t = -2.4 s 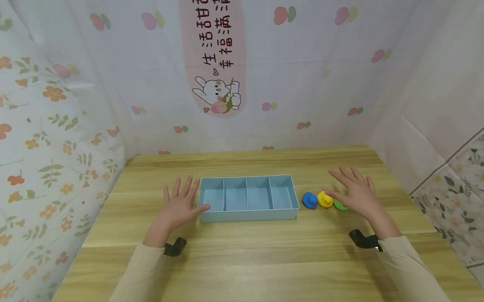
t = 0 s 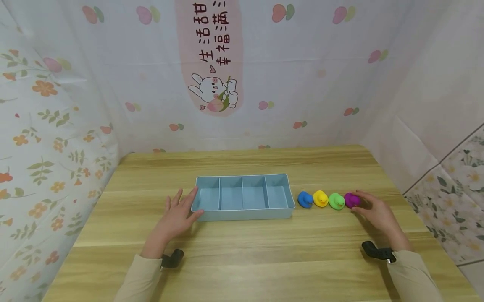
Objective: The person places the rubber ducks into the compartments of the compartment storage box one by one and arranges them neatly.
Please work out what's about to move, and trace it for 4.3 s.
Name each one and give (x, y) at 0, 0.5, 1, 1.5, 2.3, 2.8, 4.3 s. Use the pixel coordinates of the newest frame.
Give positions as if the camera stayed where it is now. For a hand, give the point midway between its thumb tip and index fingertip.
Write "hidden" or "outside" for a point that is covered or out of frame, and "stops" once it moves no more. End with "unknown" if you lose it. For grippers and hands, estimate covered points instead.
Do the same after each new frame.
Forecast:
purple rubber duck: (352, 200) (352, 200) (353, 194) (344, 190) (326, 185) (315, 182) (288, 181)
right hand: (357, 201) (357, 202) (358, 195) (350, 191) (331, 185) (319, 184) (292, 182)

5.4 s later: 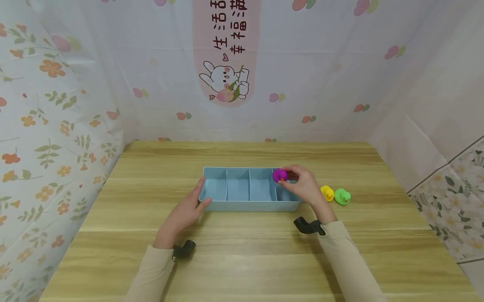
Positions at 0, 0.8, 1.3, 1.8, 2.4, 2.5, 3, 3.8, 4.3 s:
purple rubber duck: (280, 175) (264, 176) (255, 176) (245, 176) (233, 178) (230, 178) (219, 181) (211, 189) (210, 190)
right hand: (282, 177) (267, 178) (258, 178) (248, 179) (236, 180) (232, 181) (220, 184) (215, 192) (216, 191)

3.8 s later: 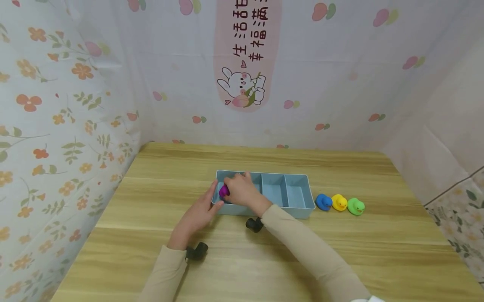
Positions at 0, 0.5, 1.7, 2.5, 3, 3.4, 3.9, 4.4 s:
right hand: (228, 195) (228, 194) (231, 190) (249, 187) (261, 187) (268, 187) (280, 187) (292, 188)

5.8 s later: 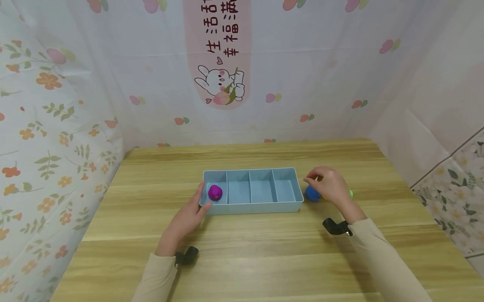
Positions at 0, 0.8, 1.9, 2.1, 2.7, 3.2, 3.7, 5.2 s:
green rubber duck: (350, 194) (350, 194) (344, 194) (344, 194) (345, 193) (345, 193) (342, 191) (327, 182)
right hand: (309, 180) (333, 186) (349, 192) (349, 191) (350, 193) (350, 195) (349, 194) (333, 185)

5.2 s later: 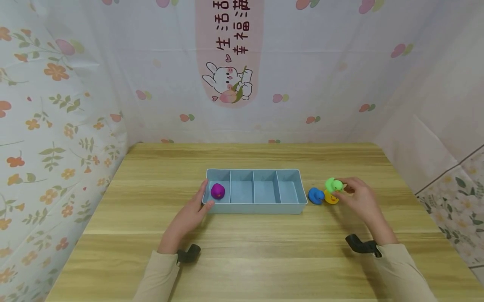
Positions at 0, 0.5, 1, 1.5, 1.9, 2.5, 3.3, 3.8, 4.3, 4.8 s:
green rubber duck: (334, 185) (327, 182) (315, 180) (307, 178) (299, 178) (289, 179) (271, 179) (258, 181) (249, 182) (243, 187)
right hand: (338, 188) (332, 185) (319, 182) (311, 181) (303, 181) (292, 182) (274, 182) (260, 184) (251, 185) (244, 189)

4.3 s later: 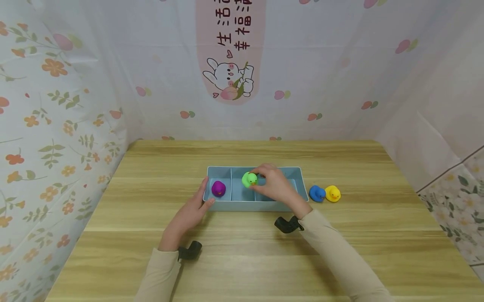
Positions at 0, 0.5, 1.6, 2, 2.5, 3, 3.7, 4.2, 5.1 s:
green rubber duck: (250, 180) (244, 185) (242, 190) stops
right hand: (252, 183) (245, 187) (246, 193) (245, 191) (248, 185) (258, 182) (276, 180) (289, 181) (319, 182)

